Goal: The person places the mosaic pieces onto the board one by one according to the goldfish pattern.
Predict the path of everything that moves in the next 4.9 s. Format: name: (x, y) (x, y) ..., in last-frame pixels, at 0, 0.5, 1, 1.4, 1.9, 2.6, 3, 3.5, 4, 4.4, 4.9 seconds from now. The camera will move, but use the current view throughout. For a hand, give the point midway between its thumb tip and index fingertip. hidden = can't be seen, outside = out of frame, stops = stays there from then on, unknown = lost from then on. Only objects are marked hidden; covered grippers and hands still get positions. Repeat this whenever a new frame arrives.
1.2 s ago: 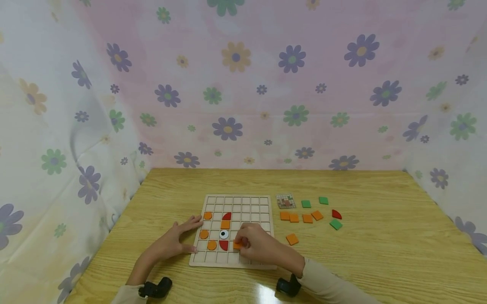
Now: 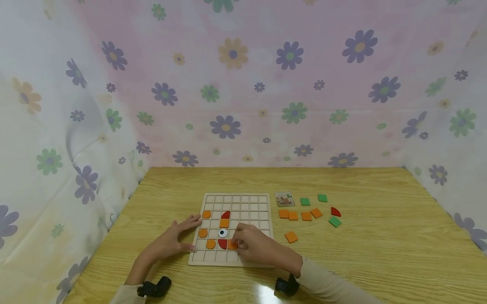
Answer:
orange square tile: (291, 237) (291, 237) (291, 237) (291, 237) (296, 240) (296, 241) (293, 240) (286, 239) (277, 238) (268, 238) (260, 240)
right hand: (238, 248) (254, 247) (271, 247) (286, 247) (298, 247) (301, 244) (298, 243) (292, 242) (282, 242) (273, 242) (265, 245)

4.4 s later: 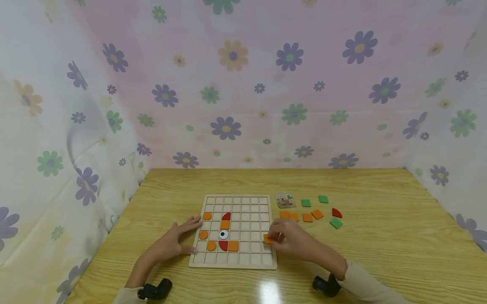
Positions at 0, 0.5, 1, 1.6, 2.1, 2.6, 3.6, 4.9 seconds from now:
orange square tile: (269, 239) (260, 242) (255, 242) (247, 245) stops
right hand: (274, 243) (266, 247) (259, 247) (252, 249) (250, 251) (249, 250) (273, 235) (304, 220)

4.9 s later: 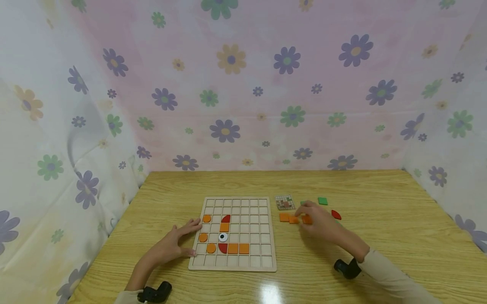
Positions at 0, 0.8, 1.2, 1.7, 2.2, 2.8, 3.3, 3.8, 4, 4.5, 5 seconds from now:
orange square tile: (307, 220) (307, 219) (305, 220) (297, 221) (288, 223) (276, 227) (265, 231) (254, 232) (250, 234) (244, 235) (237, 236)
right hand: (303, 222) (310, 223) (308, 223) (301, 224) (290, 227) (278, 231) (266, 234) (255, 236) (252, 237) (246, 238) (238, 239)

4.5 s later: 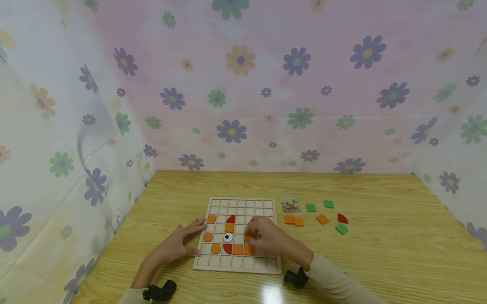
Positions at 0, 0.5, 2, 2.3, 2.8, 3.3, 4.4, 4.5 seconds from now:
orange square tile: (249, 236) (242, 237) stops
right hand: (251, 240) (243, 241) (257, 238) (268, 238) (287, 234) (298, 228) (303, 224) (303, 224)

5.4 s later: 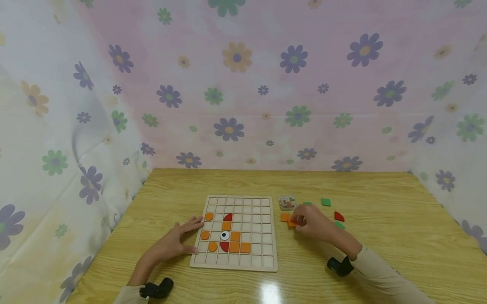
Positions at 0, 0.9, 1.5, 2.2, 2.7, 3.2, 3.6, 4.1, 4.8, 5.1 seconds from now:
orange square tile: (293, 224) (277, 227) (264, 229) (252, 233) (247, 236) stops
right hand: (299, 225) (281, 230) (269, 232) (256, 237) (252, 239) (250, 240) (251, 238) (264, 231) (281, 224) (288, 223)

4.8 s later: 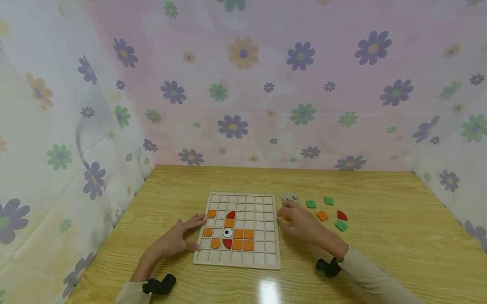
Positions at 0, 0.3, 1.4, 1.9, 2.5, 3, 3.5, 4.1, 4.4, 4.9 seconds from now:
orange square tile: (288, 217) (288, 217) (286, 217) (284, 215) (272, 217) (258, 220) (246, 223) (240, 223) stops
right hand: (284, 222) (292, 222) (291, 222) (289, 218) (277, 221) (263, 223) (248, 226) (244, 226) (244, 227) (262, 225)

